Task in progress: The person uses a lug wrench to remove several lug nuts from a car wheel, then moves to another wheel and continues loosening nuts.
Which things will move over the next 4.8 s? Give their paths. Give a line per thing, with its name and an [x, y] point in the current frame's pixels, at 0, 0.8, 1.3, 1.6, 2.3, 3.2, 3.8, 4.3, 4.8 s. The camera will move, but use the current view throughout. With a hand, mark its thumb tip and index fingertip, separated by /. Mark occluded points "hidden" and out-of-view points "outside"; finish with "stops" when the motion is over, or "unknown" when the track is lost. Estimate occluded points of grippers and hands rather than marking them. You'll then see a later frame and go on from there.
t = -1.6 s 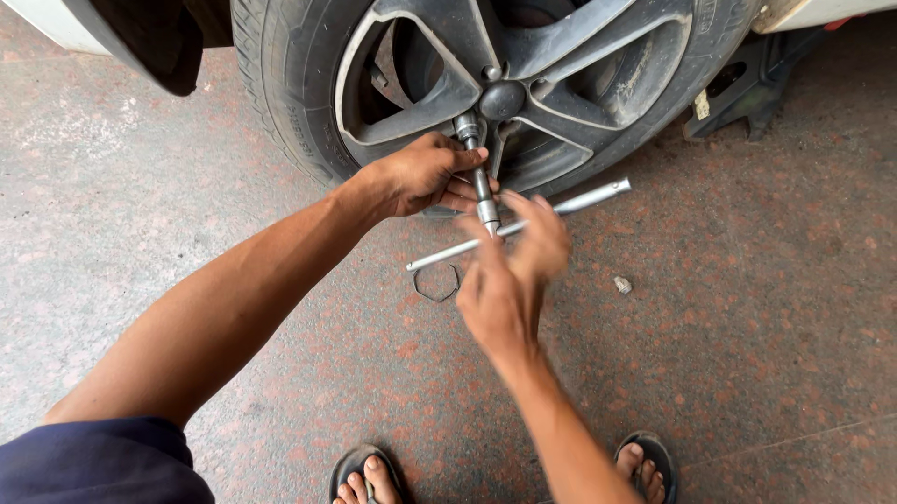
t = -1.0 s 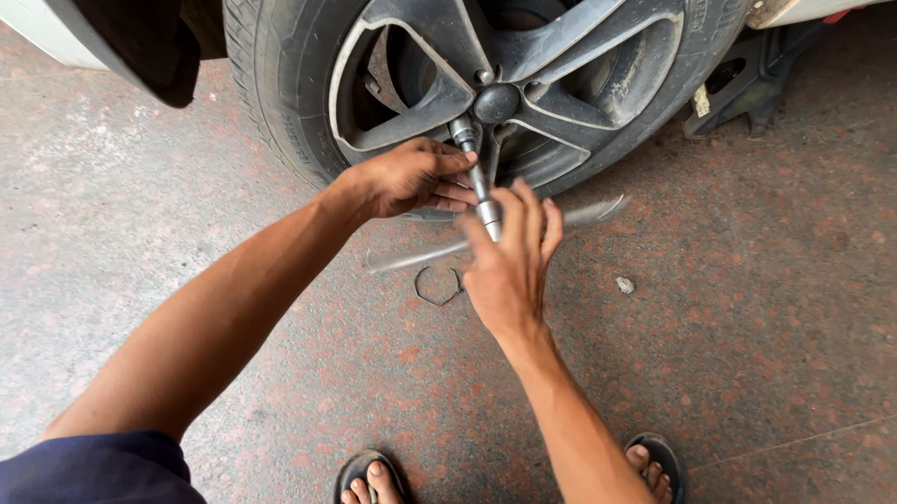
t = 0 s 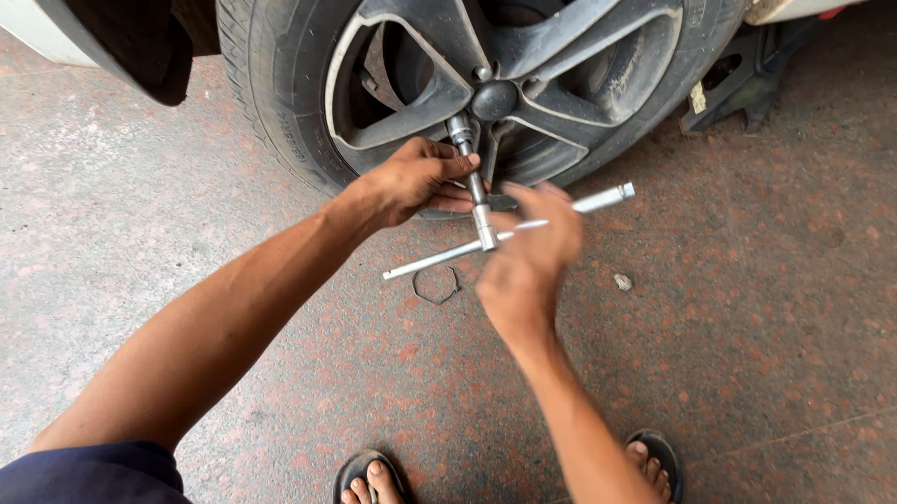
T-handle lug wrench: [482, 218] [478, 217] [441, 265] [428, 287] [501, 213] [519, 156] [508, 145] [500, 154] [494, 148]
silver lug nut: hidden hidden hidden [496, 199] [444, 250] stops
left hand: [479, 158]/[477, 175] [472, 163]/[481, 176] [472, 197]/[468, 220] [470, 240]/[462, 261] [498, 131]/[502, 153] [508, 82]/[505, 112] [506, 94]/[507, 136] [479, 105]/[491, 121] [478, 87]/[481, 108]
right hand: [503, 220]/[526, 190] [459, 250]/[454, 247] [498, 165]/[491, 163] [504, 192]/[494, 194] [505, 284]/[482, 224] [544, 154]/[519, 151] [522, 140]/[527, 127] [537, 144]/[550, 134] [552, 177]/[564, 180]

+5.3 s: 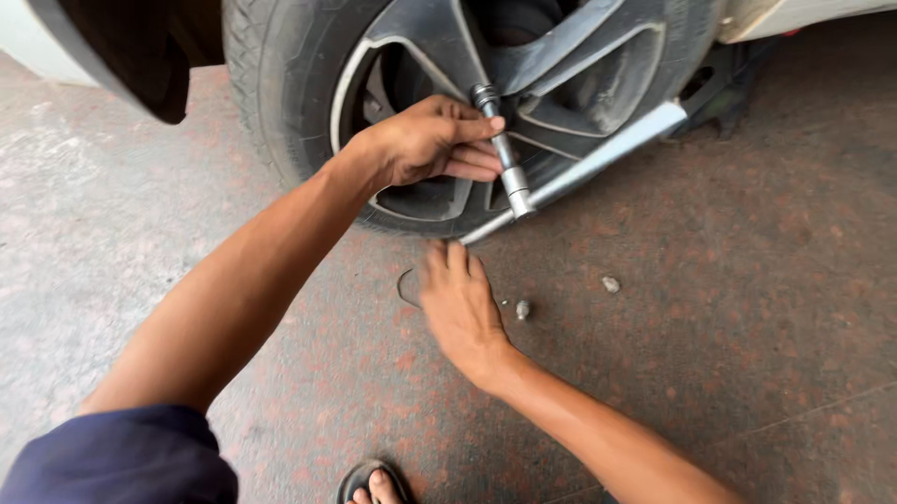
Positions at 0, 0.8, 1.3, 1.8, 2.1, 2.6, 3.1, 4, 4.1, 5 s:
T-handle lug wrench: [514, 183] [522, 175] [526, 168] [517, 170] [520, 168] [528, 165] [513, 161] [530, 159] [528, 161] [512, 175]
left hand: [503, 125]/[507, 147] [514, 120]/[519, 137] [503, 114]/[514, 128] [503, 104]/[513, 124] [499, 100]/[511, 130] [513, 109]/[514, 128] [506, 84]/[513, 116] [514, 102]/[517, 142] [511, 99]/[517, 135] [516, 112]/[503, 151]
right hand: [427, 300]/[428, 249] [409, 264]/[420, 216] [529, 145]/[539, 101] [667, 133]/[694, 54] [449, 201]/[430, 171] [653, 127]/[630, 110] [555, 215]/[538, 222] [632, 161]/[663, 148] [608, 143]/[629, 128] [382, 291]/[376, 254]

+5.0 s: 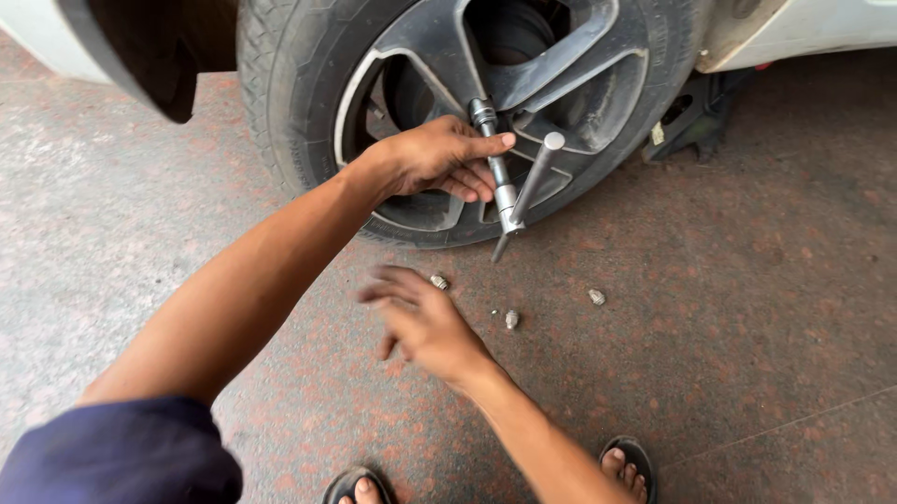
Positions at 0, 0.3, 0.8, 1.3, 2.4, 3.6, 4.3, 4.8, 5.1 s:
T-handle lug wrench: [506, 199] [520, 195] [503, 193] [511, 181] [516, 190] [525, 194] [472, 332] [384, 381] [386, 381]
silver lug nut: hidden hidden hidden hidden hidden hidden [502, 241] [468, 292] [454, 313]
left hand: [513, 140]/[498, 176] [520, 140]/[511, 172] [504, 136]/[505, 159] [513, 140]/[520, 168] [502, 126]/[513, 150] [510, 144]/[517, 165] [489, 282]/[484, 302] [432, 353]/[420, 379] [429, 353]/[428, 380]
right hand: [375, 304]/[370, 268] [569, 199]/[552, 198] [453, 255]/[420, 250] [533, 205]/[537, 179] [475, 273]/[460, 260] [497, 224]/[485, 212] [500, 254]/[494, 237] [450, 307]/[439, 311] [446, 319]/[438, 324]

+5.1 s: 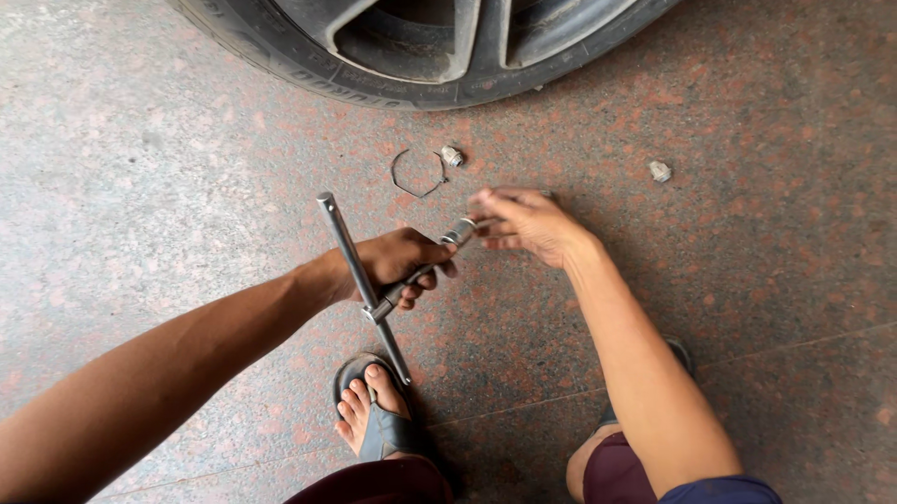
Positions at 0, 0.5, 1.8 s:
T-handle lug wrench: [392, 295] [360, 283] [19, 386]
silver lug nut: [476, 217] [489, 209] [406, 353]
left hand: [453, 252]/[452, 282] [396, 253]/[380, 268] outside
right hand: [477, 206]/[468, 211] [492, 205]/[491, 197] [530, 68]/[513, 72]

